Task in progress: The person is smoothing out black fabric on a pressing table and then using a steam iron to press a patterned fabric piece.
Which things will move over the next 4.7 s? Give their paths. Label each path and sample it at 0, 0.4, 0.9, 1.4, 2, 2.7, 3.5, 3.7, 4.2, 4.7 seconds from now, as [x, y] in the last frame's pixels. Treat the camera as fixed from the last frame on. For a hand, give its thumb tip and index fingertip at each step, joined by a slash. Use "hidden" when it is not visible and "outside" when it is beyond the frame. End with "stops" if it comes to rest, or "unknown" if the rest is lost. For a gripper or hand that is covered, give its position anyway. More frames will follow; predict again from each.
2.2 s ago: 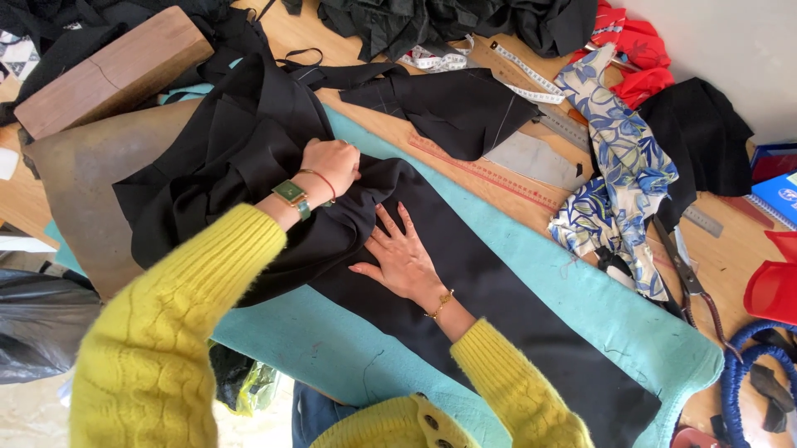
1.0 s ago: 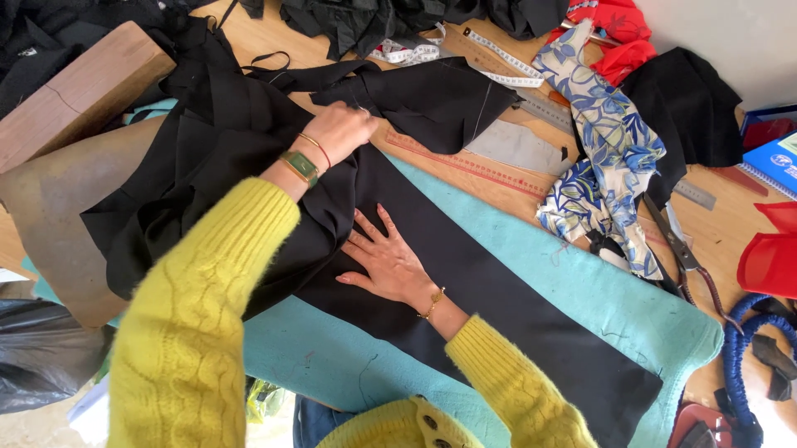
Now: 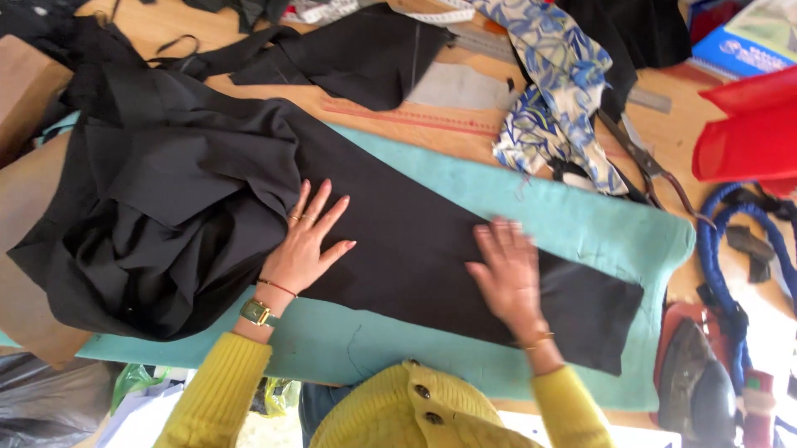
black garment with long sleeve: [276, 212] [276, 212] [276, 212] [276, 212] [301, 217] [298, 213] [287, 211] stops
left hand: [353, 245]/[348, 201] [387, 236]/[381, 195] [430, 232]/[432, 191] [526, 279]/[533, 241] [537, 278]/[544, 238] [537, 276]/[548, 240] [415, 208]/[413, 169] [388, 258]/[387, 219] [334, 263]/[315, 226] [423, 232]/[420, 192]
right hand: [466, 266]/[476, 228] [581, 307]/[604, 283] [590, 315]/[621, 294] [627, 335]/[638, 328] [627, 327]/[624, 348] [642, 294]/[649, 303] [613, 307]/[637, 285] [606, 335]/[634, 312] [589, 337]/[617, 314] [578, 309]/[598, 282]

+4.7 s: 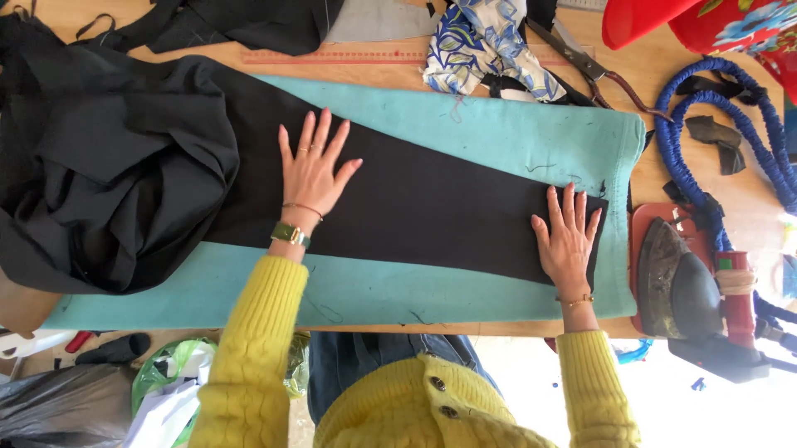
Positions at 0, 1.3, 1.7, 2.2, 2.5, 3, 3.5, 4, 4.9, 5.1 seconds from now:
blue and white floral cloth: [483, 50] [483, 50] [483, 50] [483, 50] [483, 50] [475, 0] [573, 186] [603, 403] [467, 280] [462, 278]
left hand: [361, 164]/[350, 123] [319, 128]/[314, 95] [324, 123]/[315, 92] [455, 188]/[458, 150] [449, 183]/[451, 143] [450, 184]/[454, 144] [449, 185]/[432, 129] [511, 383]/[517, 367] [368, 236]/[364, 206] [361, 214]/[357, 205]
right hand: [532, 217]/[551, 188] [538, 215]/[558, 187] [570, 216]/[594, 192] [566, 235]/[592, 210] [571, 197]/[595, 178] [488, 44]/[501, 31] [691, 219]/[675, 234] outside [598, 266]/[605, 253] [599, 263]/[606, 258]

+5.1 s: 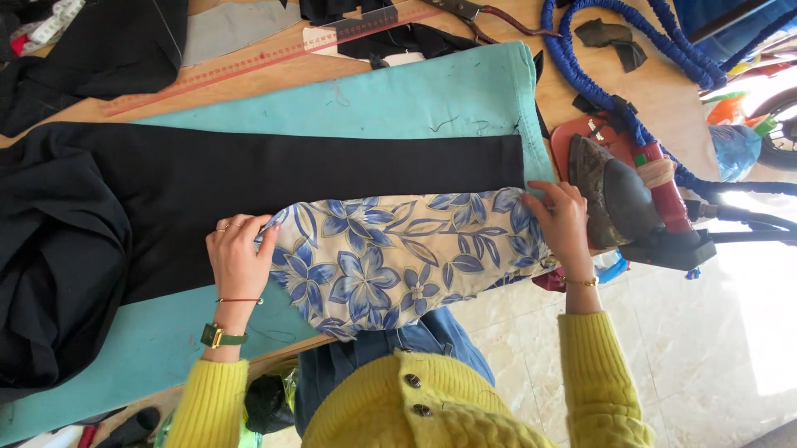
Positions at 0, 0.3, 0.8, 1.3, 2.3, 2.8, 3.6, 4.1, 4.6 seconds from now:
black garment with long sleeve: [159, 218] [159, 218] [159, 218] [159, 218] [159, 218] [131, 227] [120, 225] [114, 227] [114, 227]
blue and white floral cloth: [405, 255] [407, 260] [412, 221] [414, 203] [386, 192] stops
steam iron with red handle and blue hose: [630, 199] [630, 199] [630, 199] [630, 199] [617, 203] [408, 185] [358, 162] [312, 138] [391, 166]
left hand: [278, 228]/[272, 221] [251, 258]/[255, 254] [225, 182]/[224, 177] [394, 180]/[386, 147] [296, 173]/[265, 138] [230, 158]/[212, 153] [229, 130]/[199, 130] [223, 143]/[199, 131] [226, 225]/[178, 199]
right hand: [525, 198]/[531, 190] [570, 223]/[572, 224] [571, 137]/[576, 141] [412, 175]/[418, 139] [623, 165]/[628, 164] [373, 194]/[382, 161] [309, 167]/[329, 138] [258, 137]/[285, 112] [359, 180]/[371, 146]

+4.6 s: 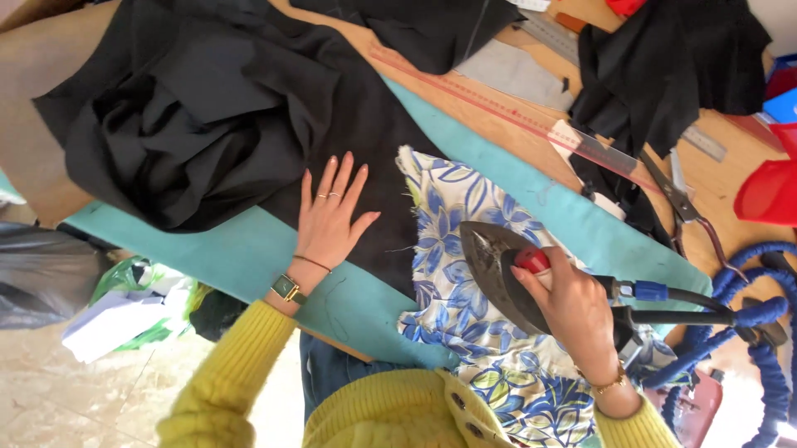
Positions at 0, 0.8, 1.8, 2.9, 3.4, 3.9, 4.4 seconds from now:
left hand: [380, 213]/[370, 166] [385, 225]/[377, 180] [347, 238]/[339, 205] [313, 186]/[325, 174] [303, 185]/[314, 174] [280, 198]/[277, 188] [275, 198]/[262, 190]
right hand: [514, 280]/[544, 262] [515, 277]/[544, 259] [514, 274]/[546, 239] [304, 215]/[301, 213] [328, 188]/[314, 160] [316, 178]/[327, 175] [315, 159]/[333, 156]

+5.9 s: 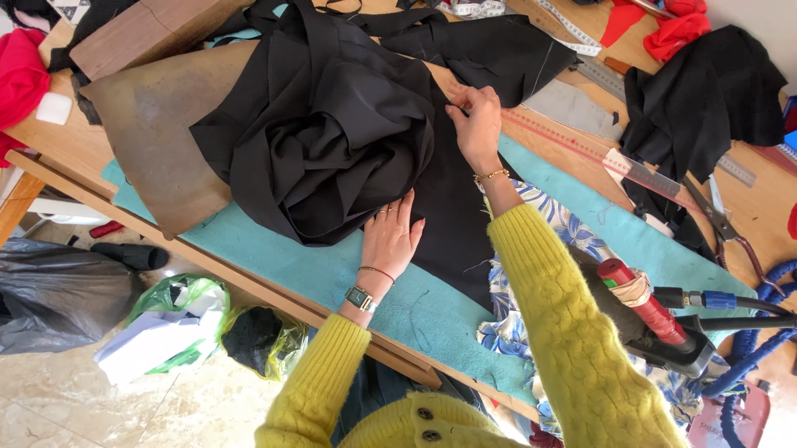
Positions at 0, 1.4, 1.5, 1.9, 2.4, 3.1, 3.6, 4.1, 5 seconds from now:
steam iron with red handle and blue hose: [616, 302] [616, 302] [616, 302] [616, 302] [616, 302] [545, 270] [568, 300] [623, 348] [625, 355]
left hand: [422, 221]/[411, 190] [424, 217]/[420, 179] [421, 212]/[410, 178] [449, 212]/[447, 176] [446, 220]/[448, 179] [424, 216]/[431, 178] [417, 204]/[423, 172] [444, 192]/[419, 172] [411, 179]/[422, 158]
right hand: [447, 111]/[455, 104] [427, 208]/[424, 175] [425, 206]/[421, 173] [481, 164]/[502, 149] [546, 255]/[581, 220] [511, 257]/[535, 245] [539, 283]/[564, 275] [606, 338]/[625, 327] [446, 213]/[454, 217]

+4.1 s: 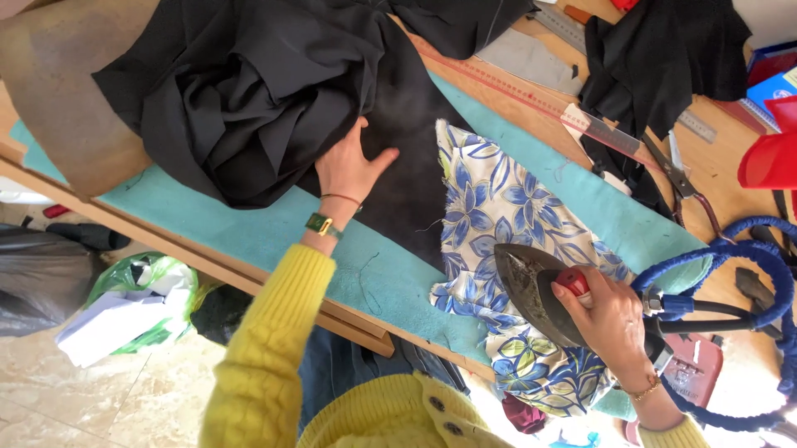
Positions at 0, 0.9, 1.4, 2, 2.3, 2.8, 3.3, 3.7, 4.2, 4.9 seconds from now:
black garment with long sleeve: [324, 109] [316, 109] [327, 112] [327, 112] [312, 118] [309, 121] [309, 113] [305, 108] [299, 114] [296, 106]
steam iron with red handle and blue hose: [573, 301] [571, 307] [569, 302] [507, 236] [480, 237] [369, 214] [498, 305] [501, 299] [374, 227] [435, 201]
left hand: [394, 149]/[366, 127] [357, 134]/[368, 112] [404, 150]/[369, 114] [392, 179]/[398, 143] [325, 188]/[331, 155] [287, 146]/[313, 142] [289, 147]/[314, 144] [283, 144]/[313, 142] [267, 136]/[310, 139] [276, 141]/[311, 140]
right hand: [556, 292]/[576, 281] [396, 171]/[404, 175] [557, 301]/[577, 259] [471, 229]/[498, 202] [446, 232]/[466, 208] [320, 195]/[349, 169] [464, 300]/[488, 281] [471, 298]/[497, 280] [331, 212]/[363, 185] [397, 184]/[436, 166]

